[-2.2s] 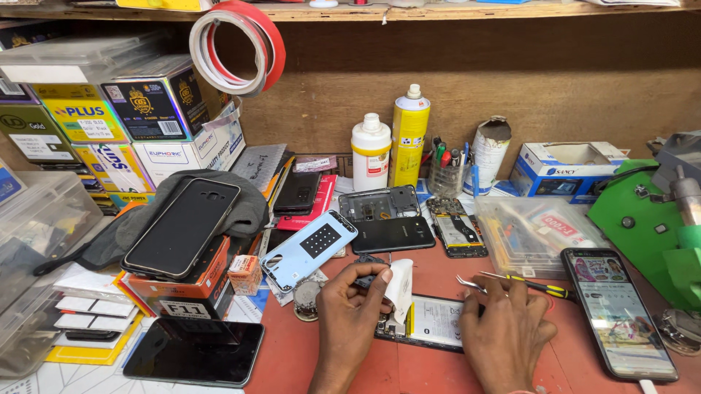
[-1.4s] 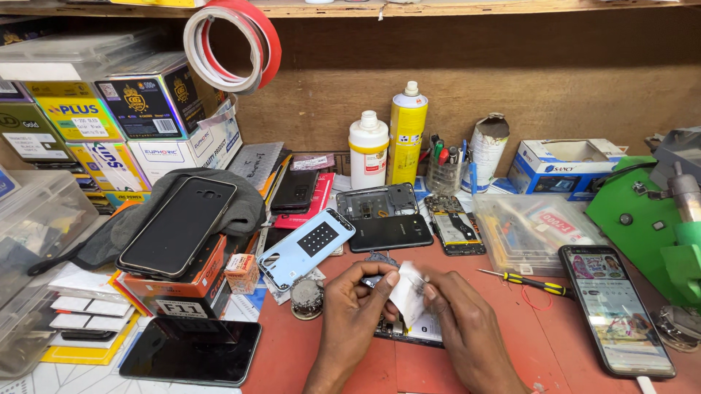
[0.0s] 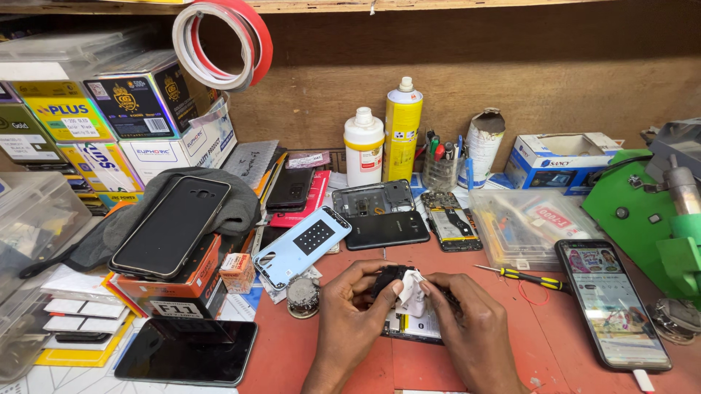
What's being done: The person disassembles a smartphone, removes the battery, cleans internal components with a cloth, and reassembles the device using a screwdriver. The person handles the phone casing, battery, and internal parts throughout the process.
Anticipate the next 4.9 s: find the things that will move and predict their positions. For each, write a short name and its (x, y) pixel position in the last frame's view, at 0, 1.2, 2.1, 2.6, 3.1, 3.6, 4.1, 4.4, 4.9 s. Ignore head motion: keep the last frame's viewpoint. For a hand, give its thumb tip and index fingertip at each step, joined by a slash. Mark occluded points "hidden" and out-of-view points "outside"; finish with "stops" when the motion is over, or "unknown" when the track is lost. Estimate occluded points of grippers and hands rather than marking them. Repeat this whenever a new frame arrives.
white cleaning tissue: (412, 293) (400, 294) (405, 293) (404, 295) (440, 276) (418, 287) (420, 292) (430, 292) (415, 309)
metal tweezers: hidden (438, 305) (442, 303) (443, 304) (482, 301) (456, 307) (459, 307) (471, 304) (444, 309)
left hand: (398, 285)/(394, 268) (389, 278)/(381, 262) (396, 283)/(389, 264) (397, 285)/(390, 266) (389, 282)/(382, 268) (393, 305)/(404, 292) (384, 301)/(396, 287) (382, 302)/(397, 289) (384, 313)/(401, 302)
right hand: (430, 291)/(432, 280) (421, 300)/(424, 289) (424, 297)/(427, 287) (422, 298)/(425, 292) (461, 278)/(463, 276) (433, 294)/(435, 286) (436, 297)/(442, 292) (447, 289)/(452, 285) (427, 302)/(430, 296)

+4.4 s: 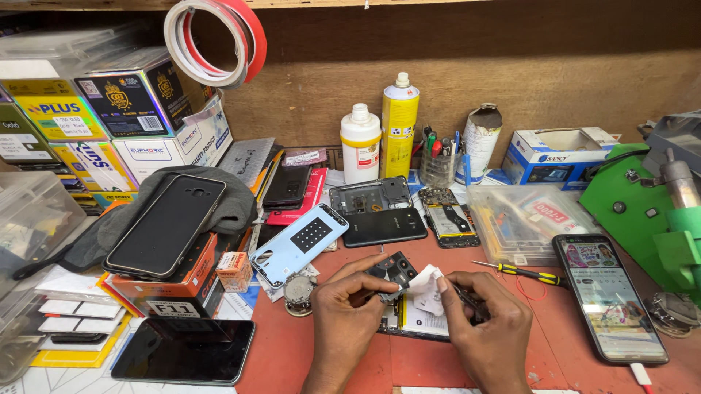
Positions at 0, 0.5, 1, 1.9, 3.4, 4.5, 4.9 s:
white cleaning tissue: (427, 288) (413, 305) (412, 307) (441, 270) (458, 267) stops
black plastic motherboard cover: (392, 274) (398, 277) (399, 278) (392, 273) (426, 261) (401, 300) (389, 309)
metal tweezers: (469, 299) (442, 304) (442, 305) hidden hidden (492, 312) (492, 312)
left hand: (379, 298)/(394, 284) (381, 309)/(399, 298) (386, 310)/(402, 300) (378, 301)/(395, 287) (377, 306)/(392, 296) (381, 289)/(382, 271) (374, 292)/(377, 265)
right hand: (444, 284)/(450, 280) (424, 298)/(428, 292) (423, 299)/(429, 292) (464, 274)/(467, 269) (442, 275)/(449, 270) (393, 332)/(402, 268) (384, 344)/(387, 280)

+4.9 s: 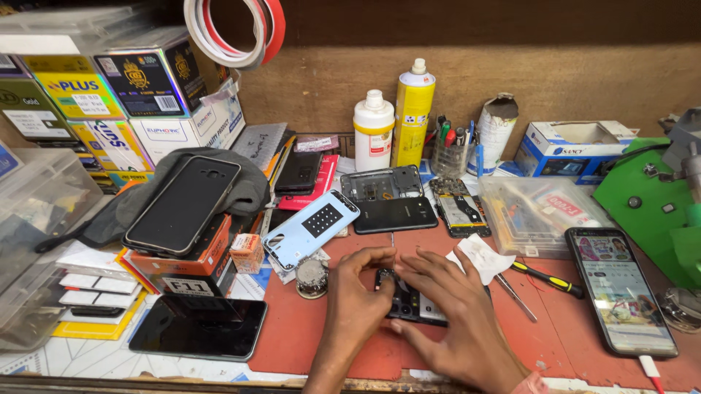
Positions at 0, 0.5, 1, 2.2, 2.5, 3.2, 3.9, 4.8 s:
opened smartphone with exposed battery: (426, 303) (436, 298) (433, 302) (415, 298) (412, 301) (424, 300) (428, 294) (436, 287)
left hand: (386, 278)/(390, 251) (383, 281)/(388, 254) (389, 276)/(391, 252) (360, 248)/(379, 247) (361, 248)/(380, 247) (390, 281)/(388, 258) (395, 277)/(393, 245) (396, 277)/(399, 259)
right hand: (396, 329)/(401, 266) (421, 371)/(419, 307) (444, 328)/(436, 281) (385, 317)/(401, 267) (382, 322)/(395, 266) (424, 327)/(415, 264) (415, 318)/(438, 259) (412, 296)/(434, 255)

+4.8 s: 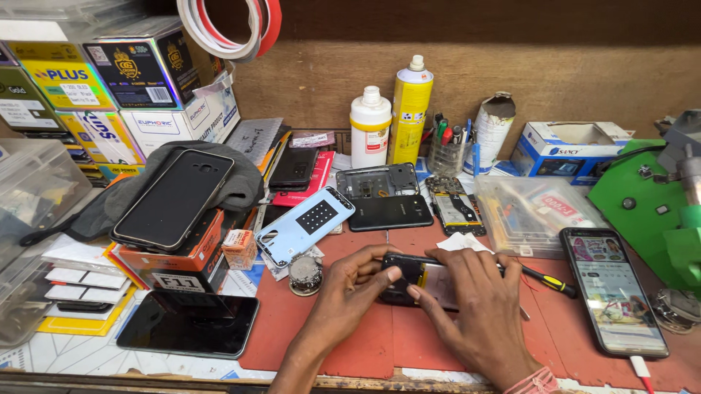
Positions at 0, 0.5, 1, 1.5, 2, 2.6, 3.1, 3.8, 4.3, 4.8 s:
black plastic motherboard cover: (403, 279) (412, 270) (413, 270) (405, 267) stops
left hand: (396, 273)/(399, 255) (401, 284)/(398, 240) (401, 288)/(402, 246) (383, 266)/(397, 246) (389, 277)/(399, 248) (392, 282)/(401, 252) (398, 280)/(400, 254) (394, 286)/(400, 257) (398, 283)/(402, 267) (399, 281)/(404, 265)
right hand: (412, 292)/(434, 252) (419, 269)/(445, 254) (420, 270)/(448, 253) (414, 293)/(433, 246) (426, 286)/(432, 242) (414, 294)/(433, 244) stops

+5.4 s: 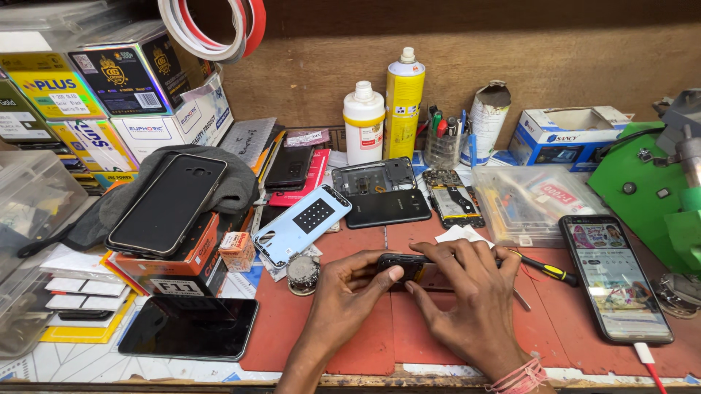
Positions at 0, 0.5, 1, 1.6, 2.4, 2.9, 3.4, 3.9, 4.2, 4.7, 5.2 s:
black plastic motherboard cover: (401, 269) (398, 274) (397, 271) (395, 272) (385, 286) (389, 277) (397, 270) (402, 274) (403, 274) (397, 271) (397, 274)
opened smartphone with exposed battery: (432, 275) (427, 278) (427, 277) (426, 277) (418, 287) (413, 279) stops
left hand: (397, 275)/(398, 258) (398, 275)/(401, 261) (387, 273)/(397, 256) (395, 270)/(398, 259) (381, 263)/(392, 253) (364, 278)/(372, 268) (393, 283)/(384, 268) (394, 286)/(389, 274) (399, 290)/(397, 275) (390, 285)/(384, 270) (386, 288)/(384, 275)
right hand: (411, 288)/(416, 244) (407, 292)/(407, 250) (407, 289)/(408, 245) (407, 290)/(407, 242) (406, 312)/(392, 277) (416, 293)/(408, 272) (422, 284)/(416, 264) (420, 286)/(420, 272) (418, 287)/(420, 276) (419, 286)/(420, 277) (418, 289)/(410, 264)

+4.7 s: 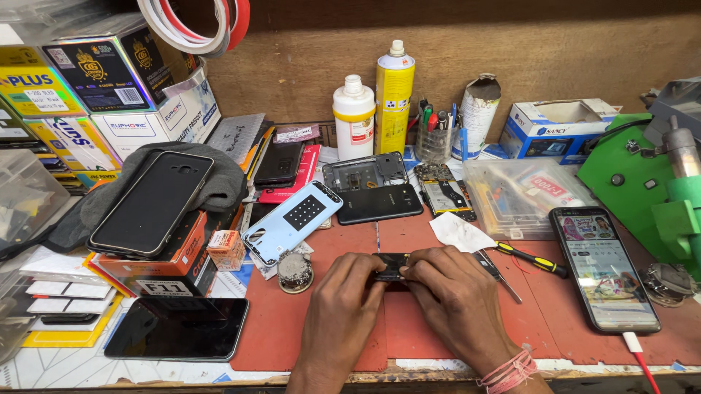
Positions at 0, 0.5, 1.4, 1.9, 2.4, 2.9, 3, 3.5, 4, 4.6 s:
white cleaning tissue: (461, 232) (461, 232) (461, 232) (461, 232) (461, 232) (461, 232) (461, 232) (438, 231) (427, 235) (351, 240)
black plastic motherboard cover: (390, 267) (390, 270) (387, 274) (387, 285) stops
opened smartphone with exposed battery: (405, 268) (403, 270) (426, 277) (425, 285) stops
yellow and black screwdriver: (529, 258) (529, 258) (529, 258) (529, 258) (507, 253) (506, 250) (506, 256) (474, 234) (447, 221) (460, 215)
left hand: (382, 281)/(376, 266) (379, 284)/(376, 271) (374, 292)/(373, 274) (397, 309)/(388, 249) (392, 311)/(382, 247) (389, 311)/(377, 255) stops
right hand: (411, 281)/(413, 273) (411, 285)/(402, 260) (445, 276)/(433, 246) (492, 253)/(466, 237) (513, 270)/(505, 241) (519, 262)/(526, 250) (518, 262)/(525, 248) (488, 239)/(497, 238) (441, 233)/(459, 237) (476, 221)/(474, 212)

